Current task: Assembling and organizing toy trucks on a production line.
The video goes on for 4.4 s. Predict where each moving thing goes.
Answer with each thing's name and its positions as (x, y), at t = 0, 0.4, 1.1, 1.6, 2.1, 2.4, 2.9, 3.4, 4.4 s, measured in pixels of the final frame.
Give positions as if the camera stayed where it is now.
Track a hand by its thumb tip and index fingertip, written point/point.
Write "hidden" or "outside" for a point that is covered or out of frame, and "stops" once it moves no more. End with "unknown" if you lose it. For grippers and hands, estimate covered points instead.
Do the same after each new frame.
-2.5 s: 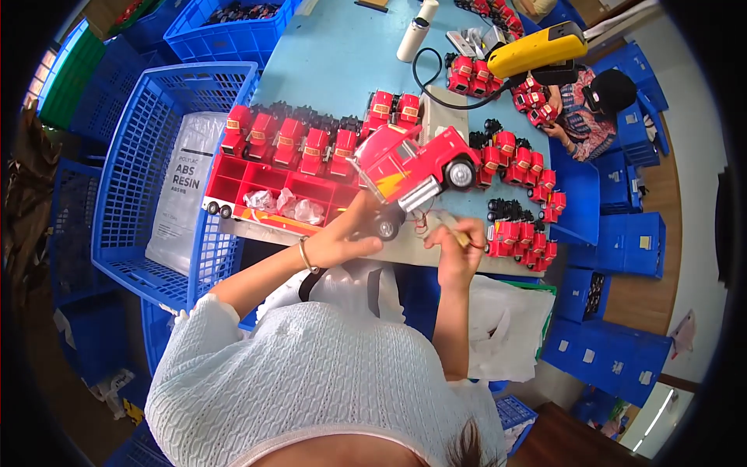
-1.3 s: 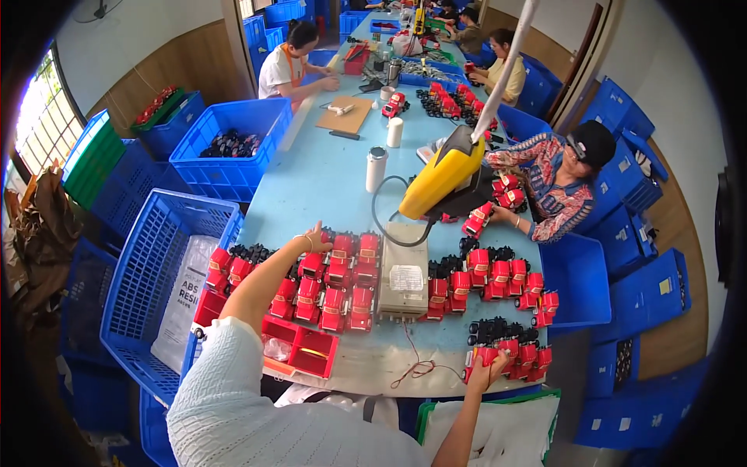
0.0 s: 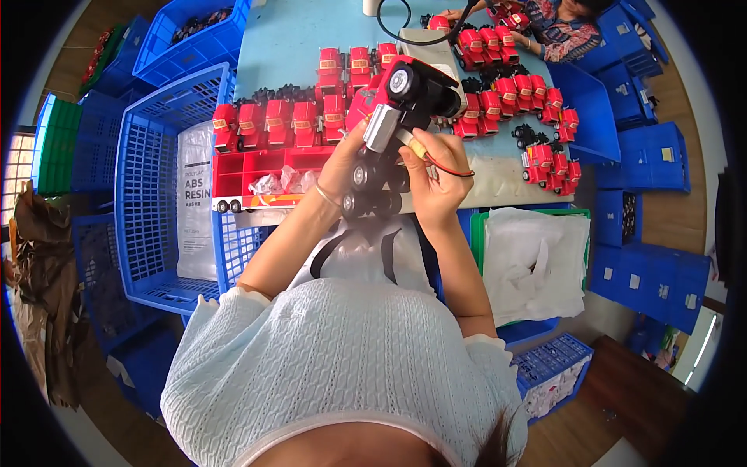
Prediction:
red toy truck cab: (391, 117) (388, 123) (429, 188) (410, 184) (434, 198) (434, 167) (387, 128) (398, 111) (297, 60)
yellow-taped power plug with red and black wires: (413, 144) (410, 181) hidden hidden hidden hidden (412, 145) (458, 154) (471, 182)
long red toy trailer with compartments: (280, 181) (280, 181) (296, 176) stops
left hand: (360, 117)/(394, 126) (352, 137)/(375, 106) (388, 150)/(386, 126) (383, 162)/(379, 126) (382, 163)/(378, 128) (399, 197)/(407, 178) (335, 157)/(371, 156) (363, 173)/(375, 149) (304, 47)/(290, 32)
right hand: (402, 148)/(416, 133) (387, 236)/(387, 212) (409, 207)/(405, 200) (392, 203)/(388, 194) (413, 217)/(411, 206) (415, 184)/(411, 172) (399, 176)/(391, 164) (421, 155)/(428, 130) (543, 144)/(552, 139)

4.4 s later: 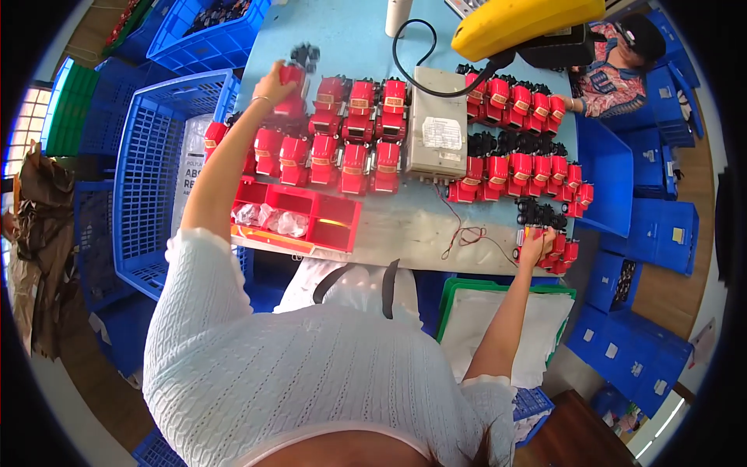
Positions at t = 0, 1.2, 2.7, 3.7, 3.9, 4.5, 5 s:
red toy truck cab: (292, 89) (290, 111) stops
red toy truck cab: (535, 239) (323, 234) (368, 266) (377, 259) (374, 256) (413, 261) (375, 228)
yellow-taped power plug with red and black wires: (447, 252) (372, 239) hidden hidden hidden hidden hidden
left hand: (293, 84)/(282, 62) (288, 227)/(324, 228) (356, 228)/(377, 235) (352, 223)/(347, 198) (351, 225)/(342, 194) (353, 213)/(351, 183) (327, 222)/(357, 230)
right hand: (535, 230)/(547, 227) (330, 293)/(342, 274) (349, 284)/(345, 273) (359, 265)/(357, 260) (355, 261)/(353, 256) (379, 262)/(380, 255) (369, 275)/(370, 266)

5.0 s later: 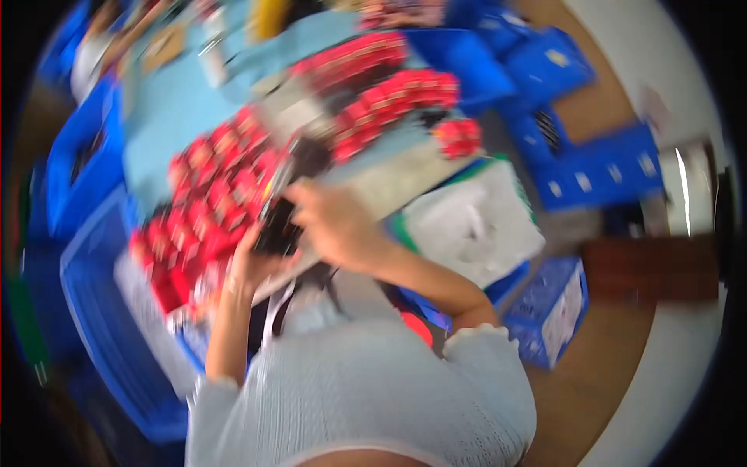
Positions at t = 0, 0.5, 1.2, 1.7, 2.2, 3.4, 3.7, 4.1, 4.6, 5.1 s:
red toy truck cab: (289, 193) (239, 213) (210, 225) (241, 221) (228, 274) (158, 192) (158, 202) stops
red toy truck cab: (453, 140) (453, 140) (453, 140) (453, 140) (453, 140) (463, 127) (411, 150) (314, 256) (234, 219) (259, 207)
yellow-taped power plug with red and black wires: hidden (287, 187) (312, 180) hidden hidden (380, 195) (380, 195) (343, 200) (278, 211) (306, 208)
left hand: (254, 221)/(285, 216) (214, 277)/(258, 249) (227, 294)/(235, 250) (273, 295)/(249, 245) (199, 273)/(194, 244) (162, 187)/(140, 173) (276, 170)/(243, 119) (307, 272)/(291, 229) (206, 249)/(238, 230) (238, 230)/(274, 222)
right hand: (307, 222)/(301, 213) (292, 257)/(271, 255) (270, 239)/(264, 219) (259, 248)/(274, 206) (264, 262)/(256, 257) (459, 133)/(476, 126) (411, 164)/(434, 153) (323, 274)/(339, 260) (262, 253)/(257, 230) (282, 245)/(288, 228)

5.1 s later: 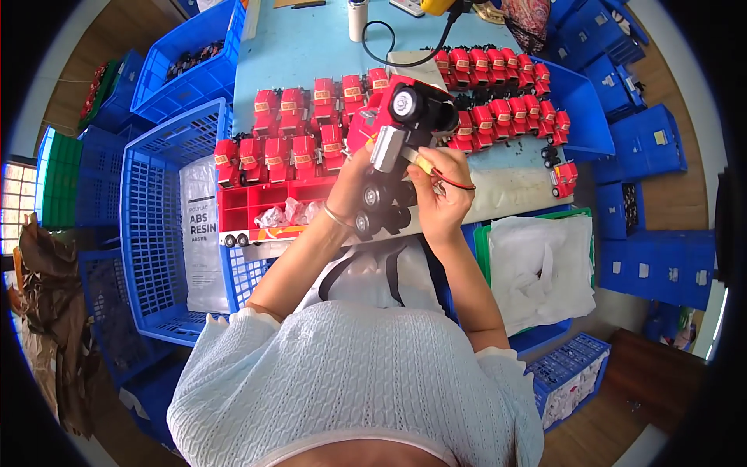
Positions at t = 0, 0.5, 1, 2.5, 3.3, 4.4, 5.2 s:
red toy truck cab: (391, 134) (367, 141) (416, 195) (420, 213) (404, 176) (399, 147) (349, 217)
yellow-taped power plug with red and black wires: (421, 163) (396, 188) hidden hidden (422, 184) (441, 173) hidden
long red toy trailer with compartments: (280, 212) (280, 212) (280, 212) (302, 213) (292, 214) stops
left hand: (368, 141)/(400, 152) (343, 171)/(346, 133) (378, 168)/(405, 163) (380, 190)/(372, 160) (375, 191)/(395, 194) (366, 225)/(386, 187) (319, 206)/(323, 189)
right hand: (407, 168)/(421, 154) (387, 267)/(378, 247) (400, 224)/(396, 217) (400, 236)/(398, 226) (415, 224)/(409, 207) (423, 182)/(428, 165) (360, 234)/(359, 193)

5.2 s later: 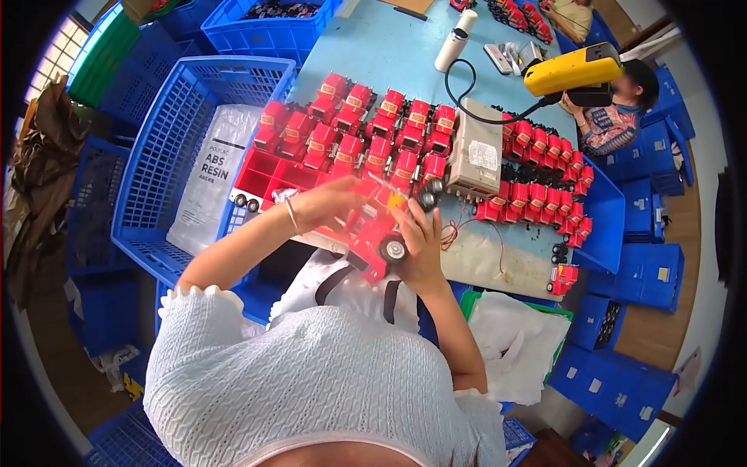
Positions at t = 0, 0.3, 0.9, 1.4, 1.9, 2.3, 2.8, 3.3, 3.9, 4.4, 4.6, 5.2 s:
red toy truck cab: (383, 228) (319, 60) (297, 86) stops
red toy truck cab: (563, 278) (563, 278) (563, 278) (563, 278) (567, 263) (575, 260) (418, 149) (412, 151) (453, 192) (451, 239) (449, 247) (421, 247)
yellow-taped power plug with red and black wires: hidden hidden hidden hidden hidden (503, 259) (470, 173) (420, 179) (472, 247) hidden hidden hidden
long red toy trailer with compartments: (292, 195) (292, 195) (292, 195) (292, 195) (292, 195) (292, 195) (292, 195) (292, 195) (292, 195) (292, 195) (292, 195) (319, 202)
left hand: (362, 206)/(367, 191) (331, 74)/(318, 51) (311, 83)/(306, 57) (548, 219)/(578, 208) (564, 259)/(581, 251) (570, 259)/(581, 240) (398, 136)/(418, 152) (380, 150)/(416, 169) (435, 208)/(447, 179) (436, 199)/(454, 211) (432, 209)/(435, 197) (401, 218)/(402, 186)
right hand: (385, 246)/(409, 212) (479, 226)/(505, 212) (505, 267)/(507, 265) (504, 260)/(504, 256) (511, 262)/(511, 257) (505, 260)/(503, 254) (470, 184)/(477, 169) (419, 184)/(430, 170) (477, 289)/(481, 278) (432, 258)/(431, 250) (424, 268)/(424, 259) (399, 261)/(401, 249)

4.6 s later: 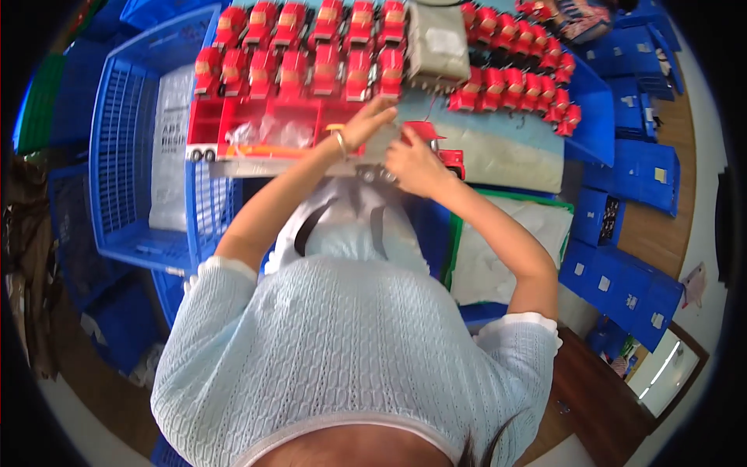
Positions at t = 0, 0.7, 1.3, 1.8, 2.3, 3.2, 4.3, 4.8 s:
red toy truck cab: (425, 152) (397, 157) (394, 153) (406, 156) stops
long red toy trailer with compartments: (275, 131) (277, 137) (277, 134) (282, 146) stops
row of red toy truck cabs: (511, 90) (511, 90) (511, 90) (517, 90) (512, 88) (516, 129) (520, 135) (520, 135)
left hand: (393, 112)/(395, 100) (365, 130)/(359, 96) (390, 121)/(389, 87) (495, 84)/(478, 61) (493, 75)/(477, 64) (487, 119)/(467, 104) (493, 14)/outside (492, 26)/(475, 5)
right hand: (398, 180)/(396, 170) (373, 177)/(372, 164) (400, 165)/(400, 135) (573, 119)/(590, 120) (569, 103)/(575, 103) (573, 136)/(579, 136) (571, 60)/(581, 63) (566, 57)/(571, 57)

